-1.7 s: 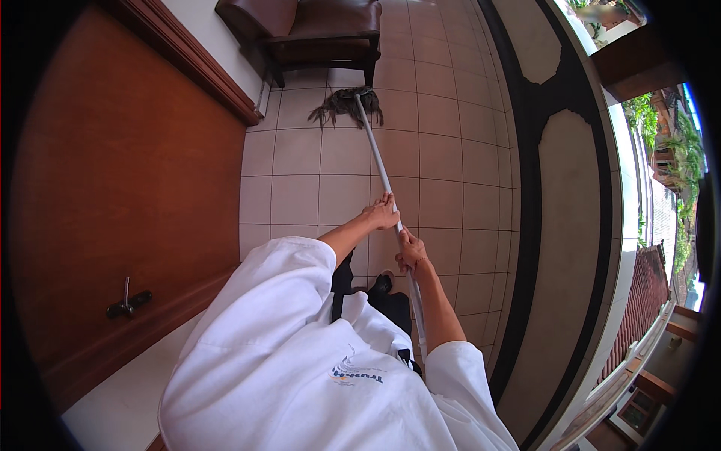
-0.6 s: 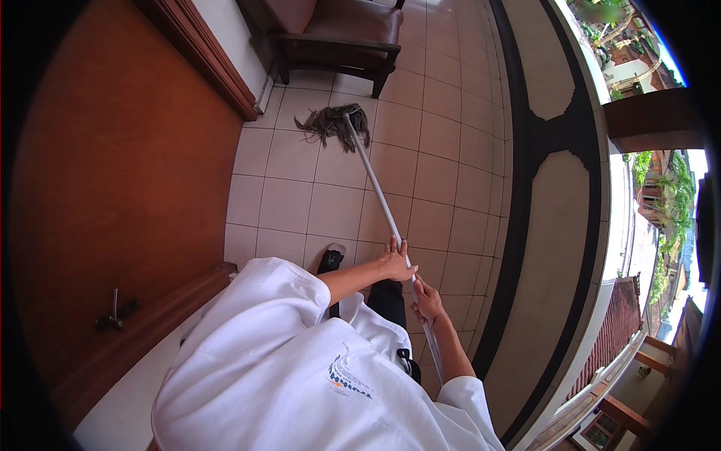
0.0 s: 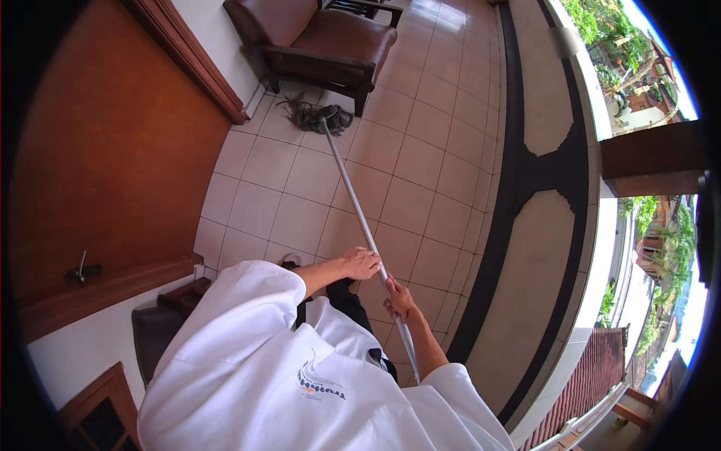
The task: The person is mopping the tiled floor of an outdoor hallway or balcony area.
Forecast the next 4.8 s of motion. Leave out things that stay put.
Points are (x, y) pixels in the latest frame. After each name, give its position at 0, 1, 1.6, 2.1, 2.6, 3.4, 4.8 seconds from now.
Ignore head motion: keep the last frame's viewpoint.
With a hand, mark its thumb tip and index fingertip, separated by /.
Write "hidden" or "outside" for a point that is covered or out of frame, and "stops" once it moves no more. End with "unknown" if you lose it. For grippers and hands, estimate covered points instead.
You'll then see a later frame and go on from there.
string mop with gray handle: (356, 204) (310, 152) (363, 208) (361, 204) (302, 174) (397, 257) (384, 263)
left hand: (378, 268)/(374, 265) (352, 185)/(332, 174) (427, 271)/(410, 260) (423, 244)/(407, 239) (339, 189)/(324, 182) (489, 304)/(472, 308) (458, 304)/(438, 285)
right hand: (389, 281)/(386, 275) (360, 206)/(361, 204) (463, 295)/(458, 288) (452, 263)/(446, 259) (358, 201)/(355, 199) (510, 318)/(503, 308) (487, 321)/(481, 312)

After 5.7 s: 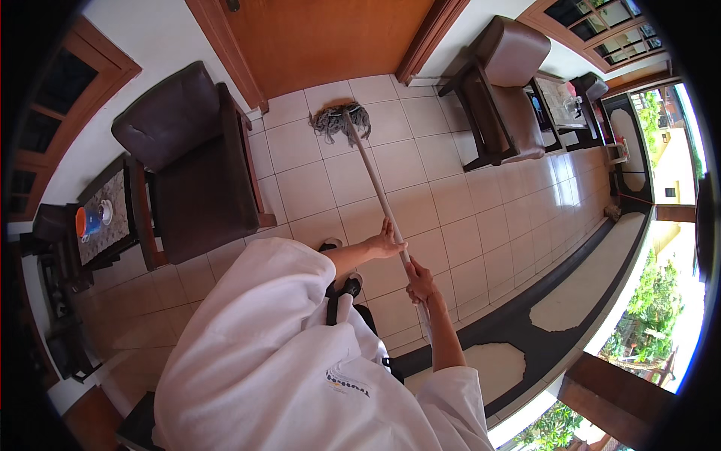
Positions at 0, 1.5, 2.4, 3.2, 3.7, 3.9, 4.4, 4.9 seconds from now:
string mop with gray handle: (379, 188) (343, 215) (348, 246) (349, 264) (305, 187) (305, 193) (325, 295) (316, 280)
left hand: (406, 246)/(388, 223) (377, 283)/(363, 262) (383, 323)/(372, 304) (394, 343)/(384, 333) (342, 230)/(319, 208) (337, 234)/(316, 214) (381, 386)/(368, 379) (362, 361)/(352, 352)
right hand: (409, 265)/(407, 259) (381, 297)/(379, 289) (387, 337)/(385, 329) (400, 366)/(400, 355) (334, 241)/(335, 235) (332, 250)/(333, 242) (384, 406)/(384, 394) (369, 379)/(369, 368)

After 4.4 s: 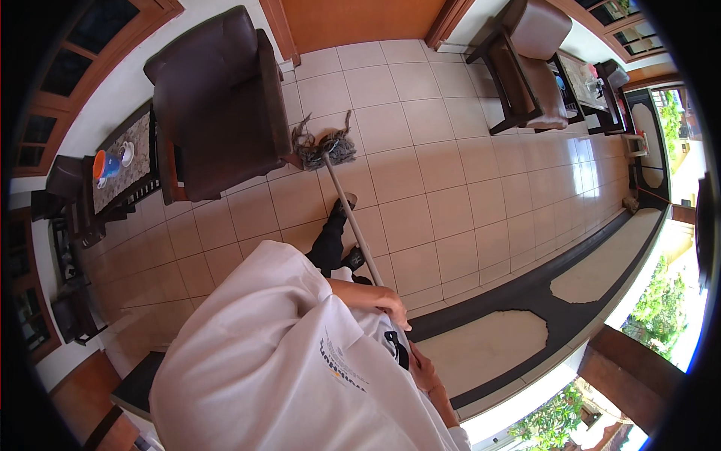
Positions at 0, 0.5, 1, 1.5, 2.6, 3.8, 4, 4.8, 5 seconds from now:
string mop with gray handle: (355, 227) (346, 211) (322, 145) (336, 207) (354, 195) (288, 277) (309, 254) (363, 229) (327, 258)
left hand: (408, 330)/(392, 324) (389, 301)/(376, 295) (353, 190)/(333, 167) (367, 301)/(350, 270) (335, 267)/(346, 232) (234, 342)/(253, 327) (270, 315)/(286, 292) (319, 274)/(337, 255) (268, 315)/(280, 300)
right hand: (409, 355)/(409, 342) (394, 323)/(394, 312) (353, 200)/(355, 197) (368, 314)/(369, 306) (326, 278)/(329, 272) (224, 360)/(233, 356) (254, 328)/(261, 325) (305, 287)/(309, 283) (256, 325)/(261, 319)

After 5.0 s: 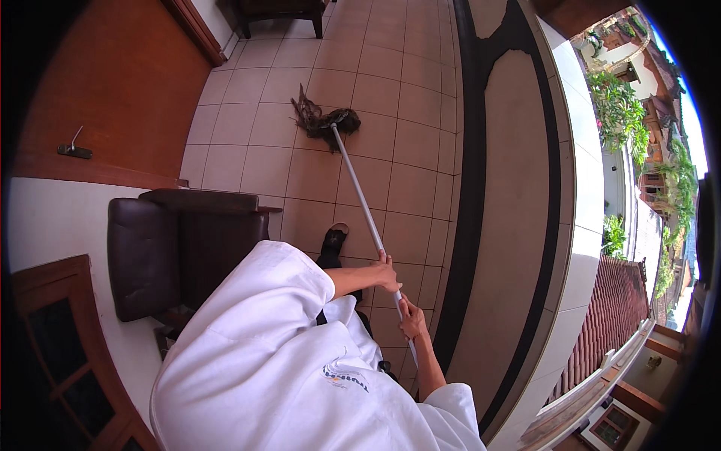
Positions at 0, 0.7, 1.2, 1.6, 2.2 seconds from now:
string mop with gray handle: (364, 204) (363, 282) (355, 197) (358, 249) (357, 318)
left hand: (400, 287)/(389, 271) (387, 377)/(376, 364) (368, 252)/(362, 218) (381, 327)/(373, 306) (382, 404)/(376, 391)
right hand: (403, 300)/(400, 294) (391, 390)/(392, 379) (369, 256)/(368, 252) (392, 336)/(390, 328) (391, 418)/(391, 408)

